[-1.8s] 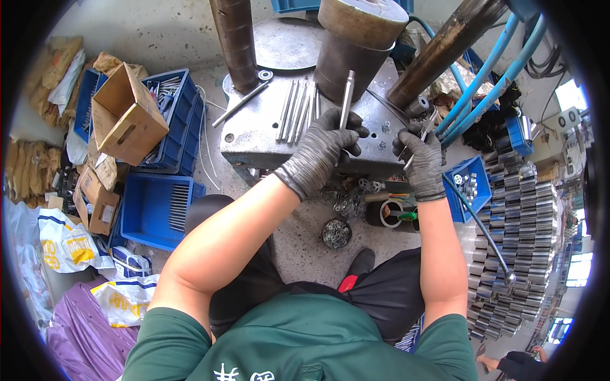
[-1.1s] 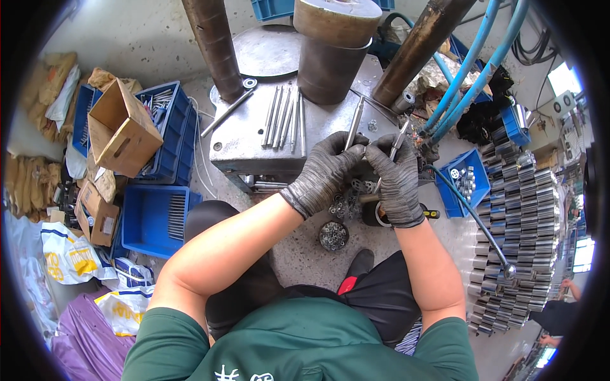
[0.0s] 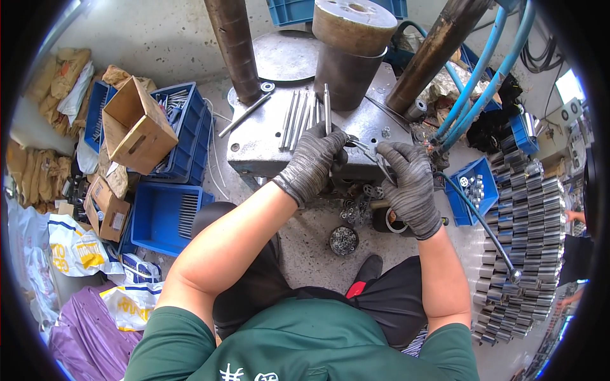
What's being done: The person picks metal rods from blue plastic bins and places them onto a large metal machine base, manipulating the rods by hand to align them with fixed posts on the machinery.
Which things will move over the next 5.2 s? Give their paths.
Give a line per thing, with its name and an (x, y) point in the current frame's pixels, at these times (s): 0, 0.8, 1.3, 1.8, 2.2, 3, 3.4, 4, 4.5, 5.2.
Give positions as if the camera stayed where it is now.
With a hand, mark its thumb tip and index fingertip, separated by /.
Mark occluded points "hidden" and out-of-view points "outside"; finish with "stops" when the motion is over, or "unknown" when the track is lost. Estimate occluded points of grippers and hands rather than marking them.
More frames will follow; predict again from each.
steel rod with stepped end: (328, 124) (350, 131) (354, 147) (357, 162) (355, 167) (329, 125) (253, 110) (253, 116) stops
steel rod with stepped end: (287, 120) (287, 120) (287, 120) (287, 120) (287, 120) (287, 120) (287, 120) (287, 120) (279, 115) (329, 124)
metal circlip pliers: (375, 155) (406, 149) (409, 164) (386, 176) (382, 177) (376, 169) (389, 163) (383, 168) (383, 161) (419, 145)
left hand: (345, 132)/(341, 136) (353, 140)/(351, 126) (345, 151)/(357, 137) (358, 157)/(358, 159) (355, 160)/(361, 163) (334, 131)/(332, 129) (265, 116)/(269, 108) (277, 119)/(273, 107) (273, 122)/(273, 101) (337, 134)/(338, 120)
right hand: (391, 179)/(383, 147) (407, 166)/(403, 140) (411, 177)/(405, 156) (393, 187)/(386, 169) (389, 189)/(380, 170) (375, 197)/(367, 168) (392, 177)/(393, 158) (388, 174)/(386, 157) (383, 164)/(386, 157) (396, 146)/(404, 140)

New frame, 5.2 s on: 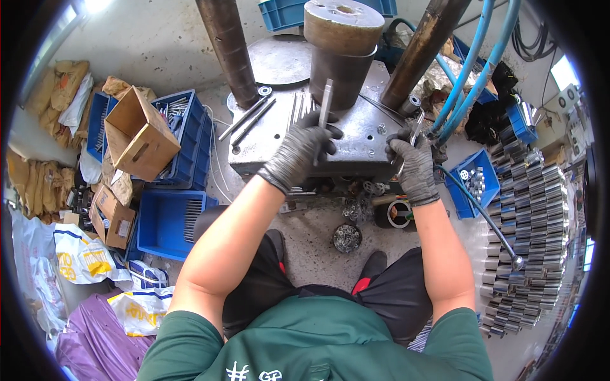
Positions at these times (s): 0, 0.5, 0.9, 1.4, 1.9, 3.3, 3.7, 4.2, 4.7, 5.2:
steel rod with stepped end: (322, 122) (363, 140) (343, 126) (327, 127) (337, 126) (356, 154) (355, 155) (356, 155) (355, 148) (334, 121)
metal circlip pliers: (415, 139) (401, 147) (385, 145) (372, 151) (375, 154) (377, 169) (373, 170) (368, 174) (365, 170) (384, 162)
left hand: (333, 133)/(334, 120) (373, 151)/(371, 145) (356, 139)/(352, 139) (342, 130)/(338, 134) (349, 135)/(347, 140) (345, 155)/(354, 150) (344, 157)/(357, 149) (341, 161)/(358, 151) (335, 158)/(355, 146) (325, 126)/(338, 115)
right hand: (392, 142)/(399, 135) (378, 155)/(382, 144) (374, 166)/(384, 136) (389, 172)/(380, 140) (391, 170)/(380, 145) (384, 187)/(374, 165) (382, 187)/(369, 167) (376, 191)/(363, 171) (370, 185)/(363, 163) (378, 180)/(374, 166)

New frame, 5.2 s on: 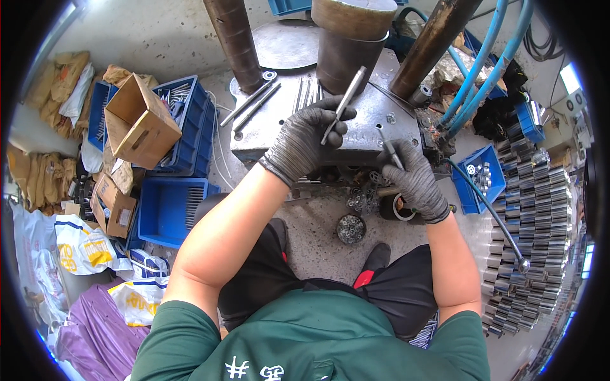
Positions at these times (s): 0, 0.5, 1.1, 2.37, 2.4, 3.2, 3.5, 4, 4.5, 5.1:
steel rod with stepped end: (343, 106) (339, 92) (338, 109) (346, 123) (346, 122) (329, 119) stops
metal circlip pliers: (392, 152) (392, 145) (402, 136) (406, 124) (407, 122) (382, 145) stops
left hand: (331, 113)/(345, 102) (328, 105)/(341, 90) (345, 122)/(348, 107) (362, 127)/(359, 131) (360, 126)/(358, 130) (347, 125)/(345, 126) (347, 119)/(346, 123) (349, 120)/(348, 123) (349, 121)/(347, 125) (351, 121)/(348, 128)
right hand: (386, 171)/(381, 156) (392, 153)/(392, 136) (385, 141)/(391, 134) (398, 132)/(404, 123) (399, 131)/(406, 122) (398, 157)/(387, 129) stops

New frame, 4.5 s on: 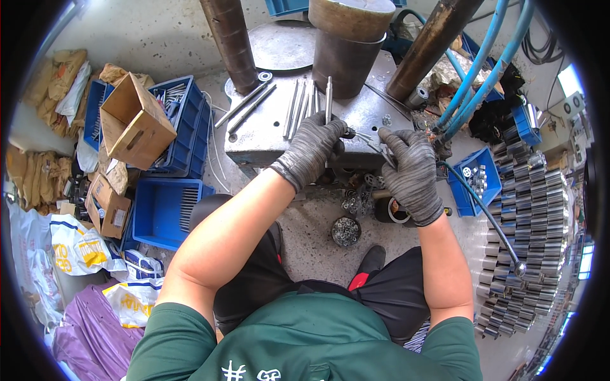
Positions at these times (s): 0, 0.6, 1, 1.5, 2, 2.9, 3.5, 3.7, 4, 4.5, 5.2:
steel rod with stepped end: (328, 120) (328, 119) (329, 119) (329, 119) (342, 122) (357, 148) (360, 161) (358, 163) (357, 162) (355, 160) (339, 134)
metal circlip pliers: (377, 147) (375, 147) (375, 148) (375, 148) (399, 139) (404, 157) (385, 170) (385, 170) (386, 169) (385, 167) (413, 143)
left hand: (344, 123)/(343, 127) (347, 123)/(343, 130) (347, 124)/(343, 130) (347, 123)/(343, 131) (347, 128)/(350, 119) (350, 151)/(361, 139) (363, 152)/(367, 156) (361, 154)/(368, 156) (362, 154)/(370, 156) (359, 152)/(367, 152) (341, 126)/(350, 113)
right hand: (392, 161)/(382, 132) (391, 160)/(380, 132) (390, 162)/(380, 133) (390, 161)/(379, 132) (398, 153)/(396, 133) (407, 173)/(401, 151) (389, 185)/(381, 166) (388, 185)/(381, 166) (391, 186)/(379, 163) (385, 179)/(376, 161) (413, 157)/(397, 144)

